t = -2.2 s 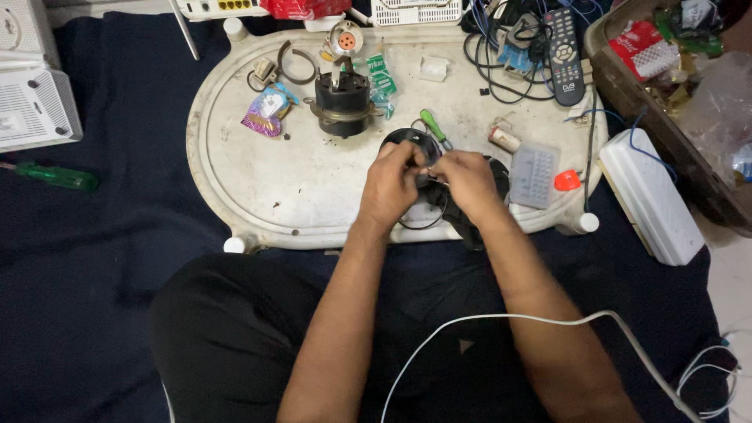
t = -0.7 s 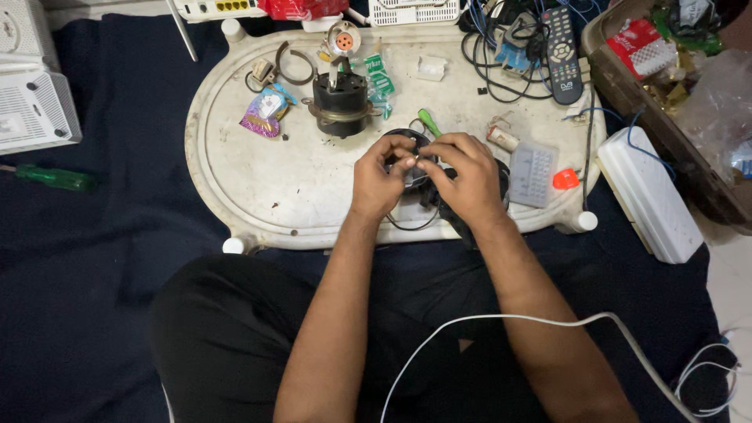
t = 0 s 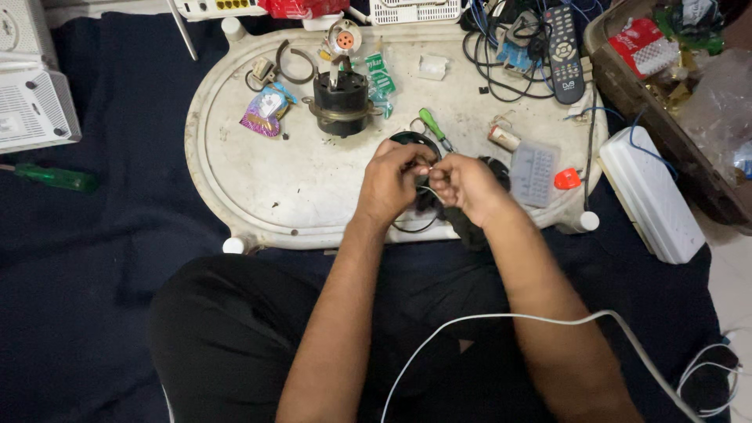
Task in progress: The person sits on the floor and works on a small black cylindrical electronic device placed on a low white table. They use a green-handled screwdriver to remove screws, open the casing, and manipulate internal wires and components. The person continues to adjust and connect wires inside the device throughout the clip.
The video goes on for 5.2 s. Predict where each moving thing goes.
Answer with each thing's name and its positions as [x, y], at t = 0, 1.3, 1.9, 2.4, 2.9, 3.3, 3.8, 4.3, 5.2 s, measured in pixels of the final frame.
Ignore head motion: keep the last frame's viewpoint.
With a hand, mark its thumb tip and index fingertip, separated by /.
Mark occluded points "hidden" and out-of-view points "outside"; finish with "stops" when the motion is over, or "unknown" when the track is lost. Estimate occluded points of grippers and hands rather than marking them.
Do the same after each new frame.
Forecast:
black round casing with attached wires: [410, 157] [409, 155] [408, 152] [403, 149] [400, 150] [397, 148] [399, 148] [399, 149] [403, 153]
left hand: [420, 169]/[429, 154] [399, 143]/[400, 131] [413, 153]/[407, 139] [419, 157]/[417, 143] [424, 160]/[422, 152] [420, 156]/[417, 153] [425, 163]/[420, 153] [412, 151]/[410, 150] [416, 153]/[418, 146]
right hand: [439, 159]/[437, 176] [429, 166]/[433, 145] [429, 152]/[428, 142] [431, 152]/[427, 146] [438, 146]/[433, 142] [435, 149]/[432, 137] [428, 154]/[430, 148] [415, 169]/[417, 146] [427, 154]/[429, 150]

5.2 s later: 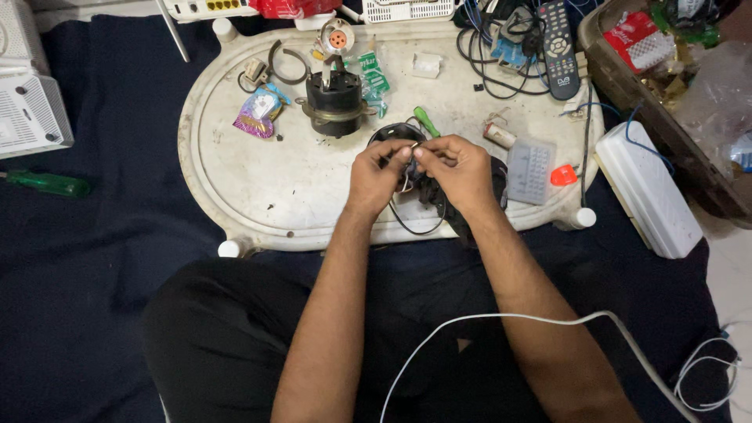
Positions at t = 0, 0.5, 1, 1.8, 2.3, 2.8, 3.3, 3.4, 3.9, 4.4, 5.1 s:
left hand: [410, 151]/[412, 145] [419, 164]/[417, 151] [420, 159]/[420, 152] [414, 155]/[416, 151] [414, 158]/[417, 151] [409, 153]/[411, 147] [413, 161]/[417, 153] [413, 162]/[419, 155] [412, 153]/[414, 148] stops
right hand: [421, 152]/[423, 148] [425, 153]/[426, 145] [434, 151]/[428, 156] [425, 151]/[429, 141] [434, 157]/[434, 154] [434, 155]/[435, 144] [430, 156]/[429, 161] [432, 154]/[428, 162] [422, 157]/[428, 150] [438, 152]/[440, 147] [429, 161]/[430, 148]

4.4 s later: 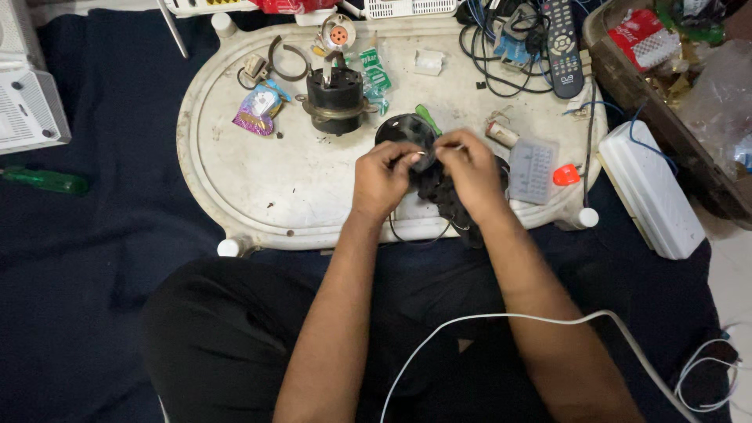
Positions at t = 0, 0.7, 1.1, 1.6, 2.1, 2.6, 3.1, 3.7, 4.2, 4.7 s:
left hand: [415, 157]/[417, 150] [415, 156]/[418, 149] [416, 155]/[418, 150] [411, 151]/[412, 145] [417, 163]/[423, 157] [411, 151]/[413, 147] [420, 158]/[424, 153] [421, 162]/[425, 156] [405, 142]/[406, 138] [407, 141]/[407, 134]
right hand: [440, 152]/[442, 146] [431, 161]/[432, 148] [433, 160]/[437, 154] [427, 161]/[431, 143] [430, 158]/[430, 163] [420, 156]/[429, 142] [436, 157]/[432, 156] [439, 154]/[435, 160] [413, 163]/[417, 146] [427, 149]/[425, 143]

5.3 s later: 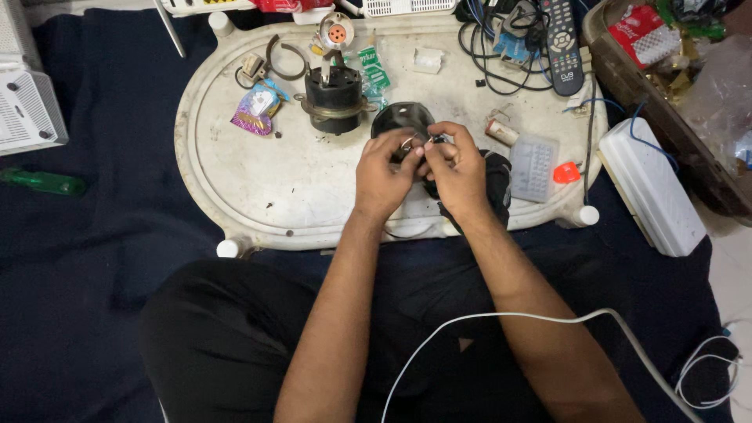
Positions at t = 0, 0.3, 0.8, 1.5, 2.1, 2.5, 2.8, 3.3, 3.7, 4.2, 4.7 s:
right hand: [427, 147]/[432, 131] [426, 148]/[431, 138] [425, 144]/[430, 137] [423, 150]/[428, 146] [429, 150]/[433, 147] [436, 142]/[440, 140] [424, 151]/[426, 143] [425, 153]/[426, 146] [430, 151]/[435, 145] [430, 155]/[433, 151] [430, 156]/[433, 151]

